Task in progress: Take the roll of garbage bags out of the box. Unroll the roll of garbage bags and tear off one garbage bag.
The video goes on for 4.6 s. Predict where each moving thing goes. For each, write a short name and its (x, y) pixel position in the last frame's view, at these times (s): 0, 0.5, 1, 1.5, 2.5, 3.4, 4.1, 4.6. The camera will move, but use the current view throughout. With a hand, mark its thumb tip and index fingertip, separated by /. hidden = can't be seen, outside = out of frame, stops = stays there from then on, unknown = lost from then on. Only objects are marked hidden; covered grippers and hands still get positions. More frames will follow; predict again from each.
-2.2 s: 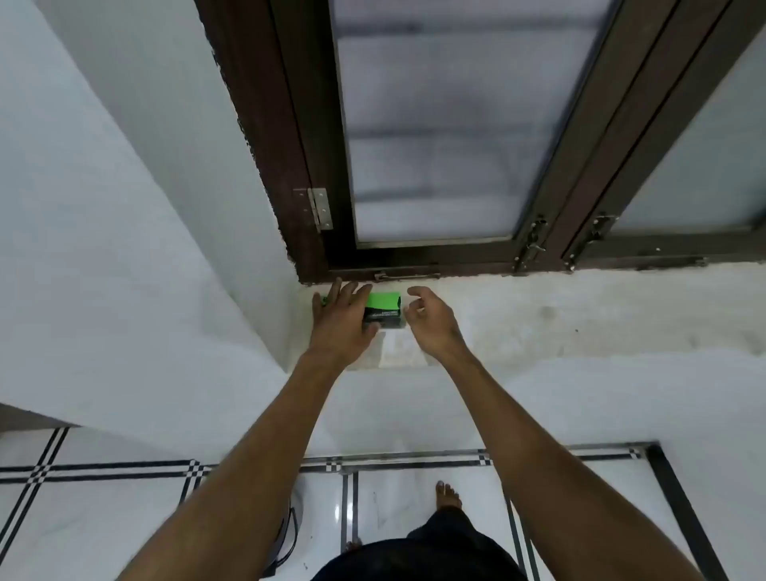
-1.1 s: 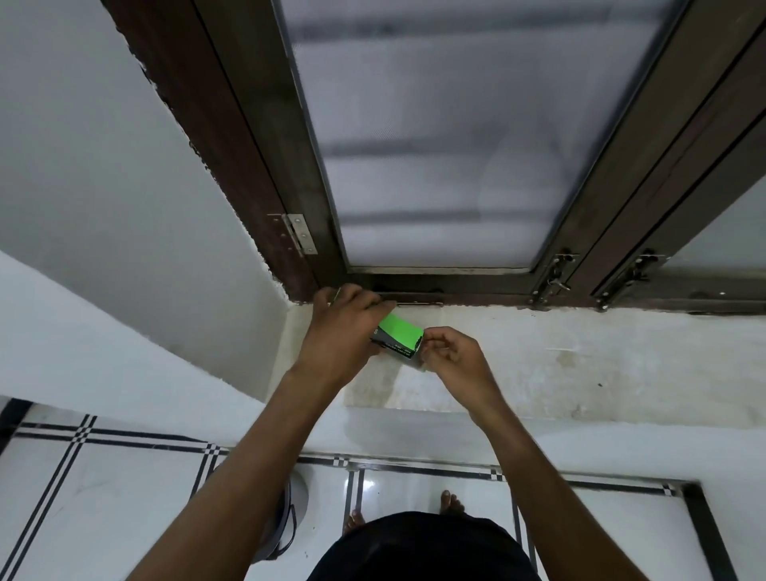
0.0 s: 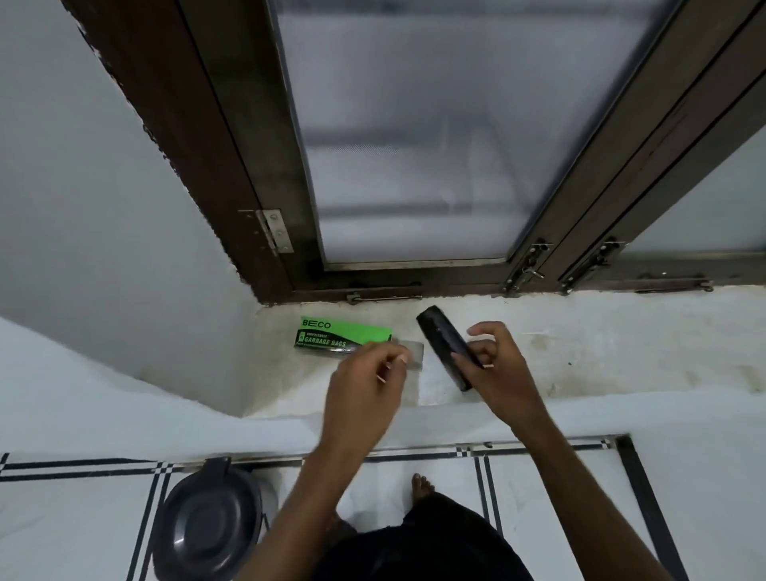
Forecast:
roll of black garbage bags: (449, 346) (498, 332) (533, 339) (504, 337) (510, 341) (521, 352) (525, 338) (534, 342)
single black garbage bag: hidden hidden hidden (545, 326) (590, 336) (639, 330) (663, 329) (648, 328)
left hand: (401, 355)/(411, 355) (497, 334)/(485, 326) (557, 322)/(554, 312) (529, 330)/(522, 322) (535, 341)/(518, 322) (543, 333)/(536, 325) (541, 334)/(534, 322) (552, 335)/(544, 323)
right hand: (453, 355)/(468, 334) (535, 322)/(512, 327) (584, 304)/(570, 298) (610, 305)/(610, 306) (709, 296)/(716, 279) (596, 313)/(601, 319) (603, 312)/(598, 292) (548, 346)/(544, 339)

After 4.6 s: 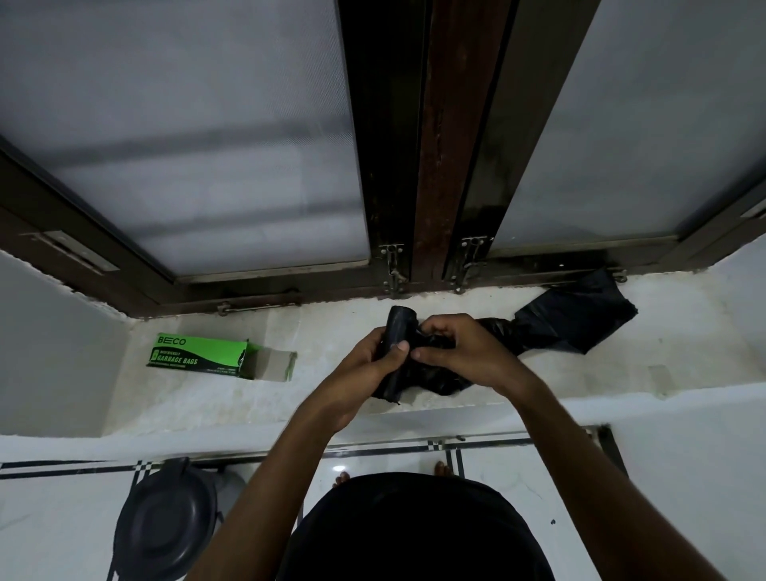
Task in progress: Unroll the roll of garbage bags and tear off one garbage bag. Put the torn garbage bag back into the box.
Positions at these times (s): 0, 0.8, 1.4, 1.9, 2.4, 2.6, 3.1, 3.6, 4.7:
green and black garbage bag box: (200, 355) (200, 355) (200, 355) (200, 355) (200, 355) (200, 355) (200, 355) (219, 354) (246, 347)
roll of black garbage bags: (395, 351) (374, 346) (402, 354) (402, 368) (369, 351) (379, 361) (357, 371) (298, 354) hidden
single black garbage bag: (535, 328) (545, 327) (551, 316) (552, 317) (562, 317) (552, 317) (538, 321) stops
left hand: (409, 343)/(412, 329) (381, 357)/(377, 328) (409, 364)/(408, 339) (410, 378)/(409, 348) (383, 358)/(383, 330) (389, 363)/(386, 341) (363, 388)/(347, 326) (224, 382)/(224, 334) (260, 367)/(245, 323)
right hand: (412, 354)/(411, 346) (427, 346)/(431, 348) (445, 322)/(454, 337) (456, 337)/(460, 348) (448, 312)/(464, 285) (439, 310)/(440, 296) (368, 356)/(365, 327) (309, 353)/(319, 331) (317, 329)/(306, 320)

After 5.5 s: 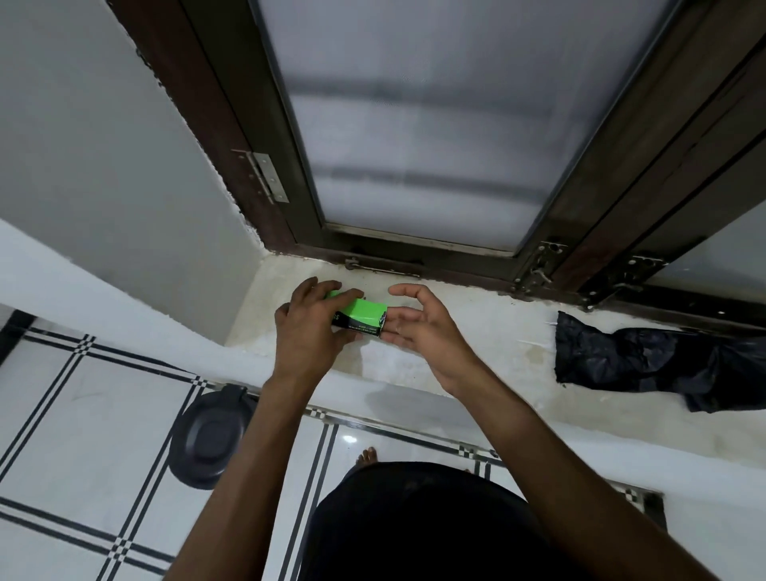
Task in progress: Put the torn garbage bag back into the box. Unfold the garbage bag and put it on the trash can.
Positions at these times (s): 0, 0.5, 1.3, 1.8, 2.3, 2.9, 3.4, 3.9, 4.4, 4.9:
green and black garbage bag box: (356, 314) (318, 297) stops
single black garbage bag: (664, 362) (664, 362) (647, 358) (580, 414) (512, 519) outside outside outside outside outside
left hand: (355, 336)/(356, 291) (406, 302)/(409, 272) (691, 399)/(700, 401) (711, 529)/(712, 534) outside outside outside outside outside outside
right hand: (393, 326)/(389, 296) (545, 318)/(537, 309) (760, 365)/outside (689, 544)/(706, 524) outside outside outside outside outside outside

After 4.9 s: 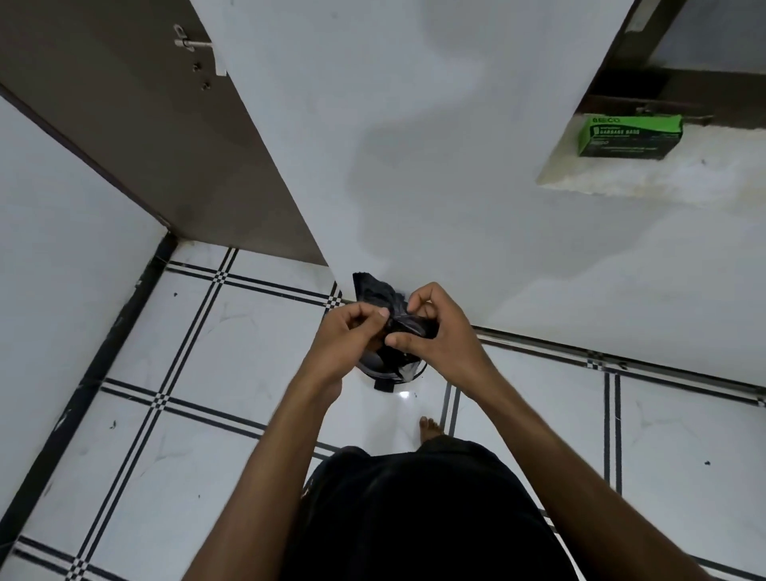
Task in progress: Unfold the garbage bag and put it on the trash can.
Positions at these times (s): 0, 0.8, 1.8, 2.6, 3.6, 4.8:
single black garbage bag: (390, 321) (383, 326) (379, 281) (363, 295) (356, 291) (332, 260)
left hand: (384, 310)/(392, 323) (310, 283)/(315, 287) (284, 262)/(304, 266) (282, 275)/(293, 261) (255, 284)/(265, 265) (239, 337)/(242, 331)
right hand: (387, 339)/(409, 316) (477, 290)/(471, 289) (474, 292)/(471, 295) (482, 317)/(446, 275) (464, 296)/(444, 275) (412, 314)/(416, 301)

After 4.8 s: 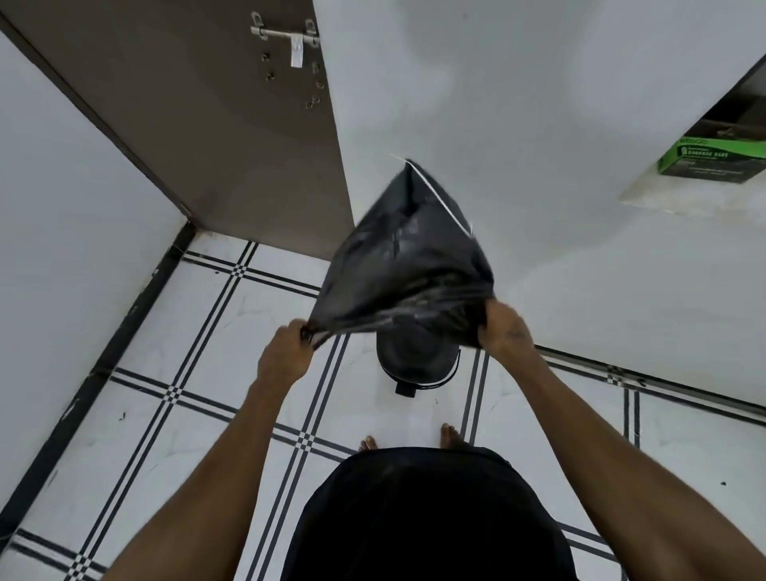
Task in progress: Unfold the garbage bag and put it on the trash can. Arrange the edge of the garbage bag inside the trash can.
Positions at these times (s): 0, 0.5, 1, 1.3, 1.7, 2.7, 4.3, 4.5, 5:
single black garbage bag: (405, 264) (365, 357) (352, 345) (345, 351) (371, 349) (421, 335) stops
left hand: (306, 337)/(306, 331) (273, 358)/(271, 350) (257, 366)/(250, 354) (249, 357)/(255, 357) (282, 346)/(282, 331) (360, 330)/(371, 334) (367, 411)/(364, 408) (360, 409)/(356, 405) (373, 349)/(376, 340)
right hand: (485, 324)/(485, 310) (450, 352)/(425, 345) (446, 332)/(433, 328) (441, 340)/(433, 337) (472, 358)/(457, 341) (477, 357)/(474, 340) (458, 330)/(456, 329) (459, 341)/(450, 334) (463, 360)/(460, 355)

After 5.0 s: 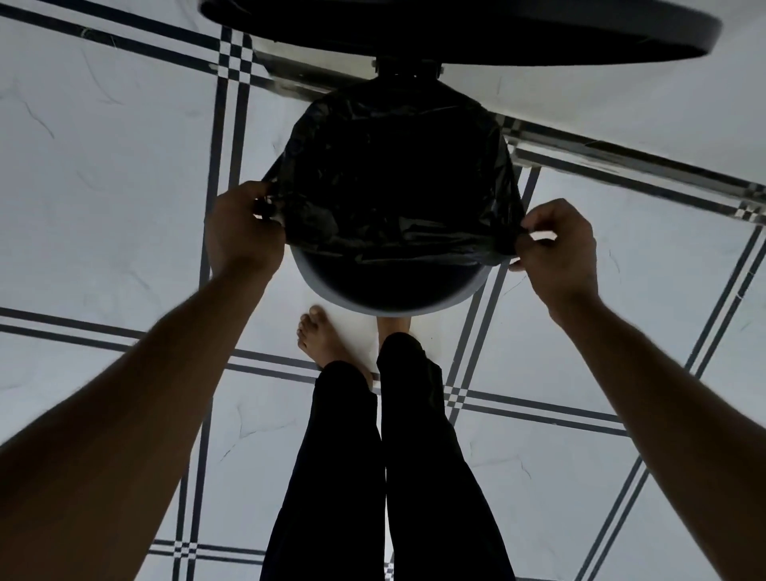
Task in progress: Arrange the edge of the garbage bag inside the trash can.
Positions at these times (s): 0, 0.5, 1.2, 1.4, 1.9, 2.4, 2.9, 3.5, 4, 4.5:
single black garbage bag: (397, 174) (397, 179) (400, 186) (404, 188) (406, 191) (408, 191) (411, 193) (406, 193) stops
left hand: (271, 224)/(278, 193) (283, 214)/(292, 240) (310, 254)/(301, 253) (309, 248)/(297, 244) (303, 252)/(299, 239) (315, 250)/(321, 241) (333, 280)/(328, 294) (322, 280)/(322, 294) (397, 256)/(392, 275) (324, 290)/(305, 274)
right hand: (526, 240)/(523, 227) (490, 277)/(486, 267) (479, 301)/(485, 285) (470, 303)/(474, 292) (480, 299)/(470, 292) (464, 288)/(484, 291) (463, 300)/(474, 312) (465, 315)/(465, 320) (458, 311)/(456, 320) (452, 307)/(454, 315)

